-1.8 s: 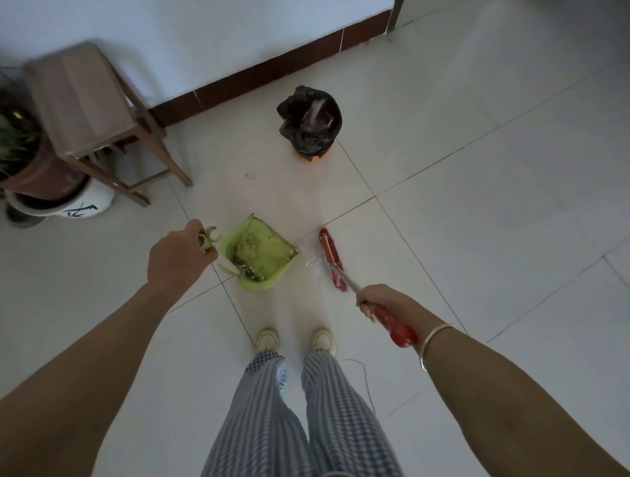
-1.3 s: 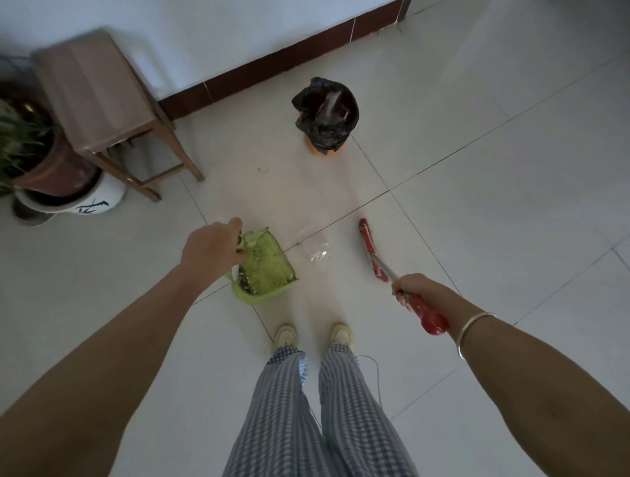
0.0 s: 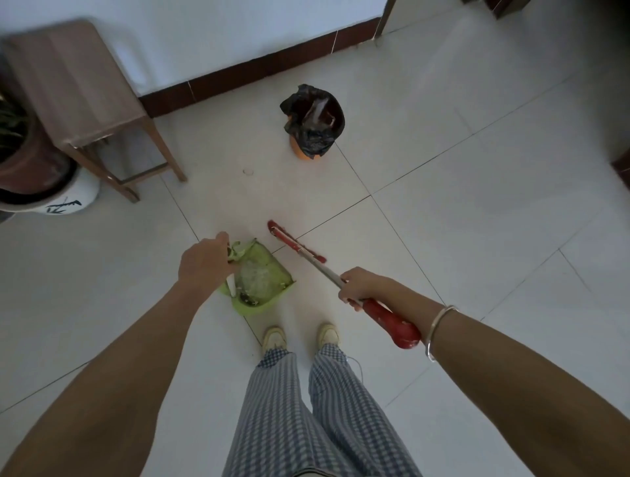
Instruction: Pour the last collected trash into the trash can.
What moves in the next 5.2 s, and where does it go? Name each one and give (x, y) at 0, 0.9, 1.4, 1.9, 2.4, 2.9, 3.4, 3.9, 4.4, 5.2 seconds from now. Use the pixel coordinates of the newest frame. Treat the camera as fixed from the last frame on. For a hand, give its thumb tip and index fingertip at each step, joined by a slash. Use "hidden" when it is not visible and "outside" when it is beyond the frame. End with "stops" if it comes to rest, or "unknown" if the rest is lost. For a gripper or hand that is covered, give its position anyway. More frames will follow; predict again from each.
green dustpan: (257, 277) (196, 322) (195, 321) (205, 328) (235, 372) (234, 402) (211, 419) (242, 385) (277, 246) (356, 23)
red broom with metal shaft: (333, 277) (299, 310) (291, 282) (291, 298) (347, 352) (324, 362) (273, 391) (314, 365) (360, 237) (439, 43)
clear plastic wrapper: (254, 276) (202, 307) (205, 308) (212, 312) (221, 334) (230, 358) (222, 367) (252, 327) (264, 215) (310, 77)
left hand: (234, 258)/(218, 246) (158, 310)/(149, 301) (156, 314)/(143, 305) (170, 326)/(158, 317) (195, 376)/(185, 364) (197, 405)/(188, 391) (176, 417)/(165, 406) (206, 383)/(194, 369) (239, 208)/(226, 185) outside
right hand: (348, 296)/(345, 295) (319, 325)/(318, 327) (312, 293)/(310, 292) (303, 310)/(305, 303) (371, 365)/(366, 364) (333, 381)/(335, 380) (287, 403)/(285, 402) (332, 377)/(333, 382) (382, 261)/(371, 245) (460, 65)/(449, 63)

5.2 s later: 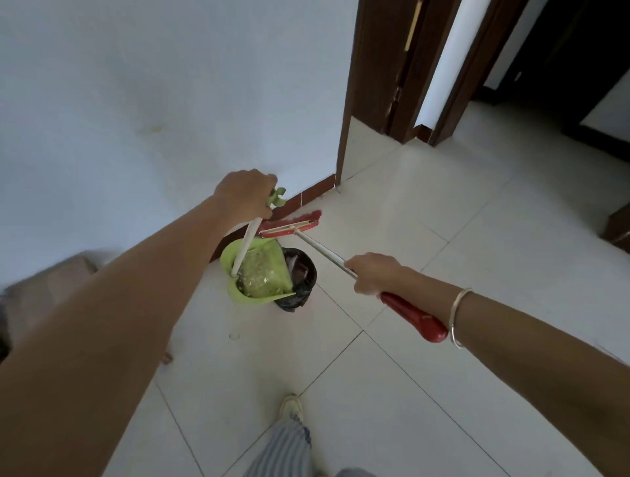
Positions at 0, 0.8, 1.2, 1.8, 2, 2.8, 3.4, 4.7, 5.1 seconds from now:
green dustpan: (259, 270) (323, 217) (330, 187) (337, 194) (342, 195) (332, 206) (333, 211) (326, 245) (287, 231)
red broom with metal shaft: (340, 263) (377, 210) (395, 210) (403, 212) (406, 215) (397, 214) (400, 214) (405, 249) (370, 231)
clear plastic wrapper: (259, 272) (311, 206) (330, 182) (337, 192) (346, 195) (349, 210) (353, 218) (294, 270) (294, 270)
left hand: (265, 207)/(263, 192) (359, 175)/(360, 173) (390, 185)/(390, 186) (391, 215)/(391, 215) (388, 204)/(388, 206) (360, 237)/(360, 238) (359, 240)/(357, 244) (347, 270)/(347, 275) (308, 231)/(312, 231)
right hand: (364, 278)/(355, 275) (390, 223)/(390, 220) (405, 214)/(396, 214) (414, 223)/(414, 220) (415, 225)/(418, 219) (407, 225)/(412, 220) (409, 225)/(415, 220) (418, 263)/(424, 260) (383, 242)/(388, 239)

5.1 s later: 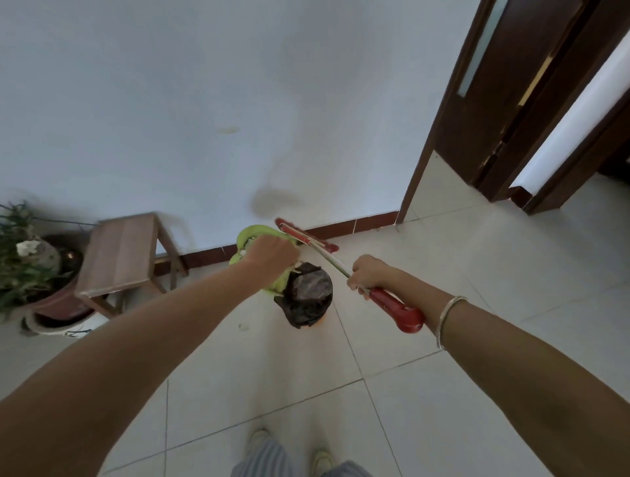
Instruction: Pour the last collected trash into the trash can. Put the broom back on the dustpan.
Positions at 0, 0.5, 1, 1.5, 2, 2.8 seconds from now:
green dustpan: (254, 242) (166, 236) (155, 234) (176, 247) (178, 250) (171, 248)
red broom with metal shaft: (342, 269) (219, 226) (174, 213) (181, 220) (172, 227) (172, 225)
left hand: (272, 248)/(282, 250) (164, 195)/(163, 188) (148, 212)/(150, 211) (171, 235)/(170, 233) stops
right hand: (353, 285)/(356, 283) (228, 235)/(229, 236) (180, 215)/(179, 210) (178, 224)/(175, 218) (178, 226)/(171, 223) (169, 225)/(169, 222)

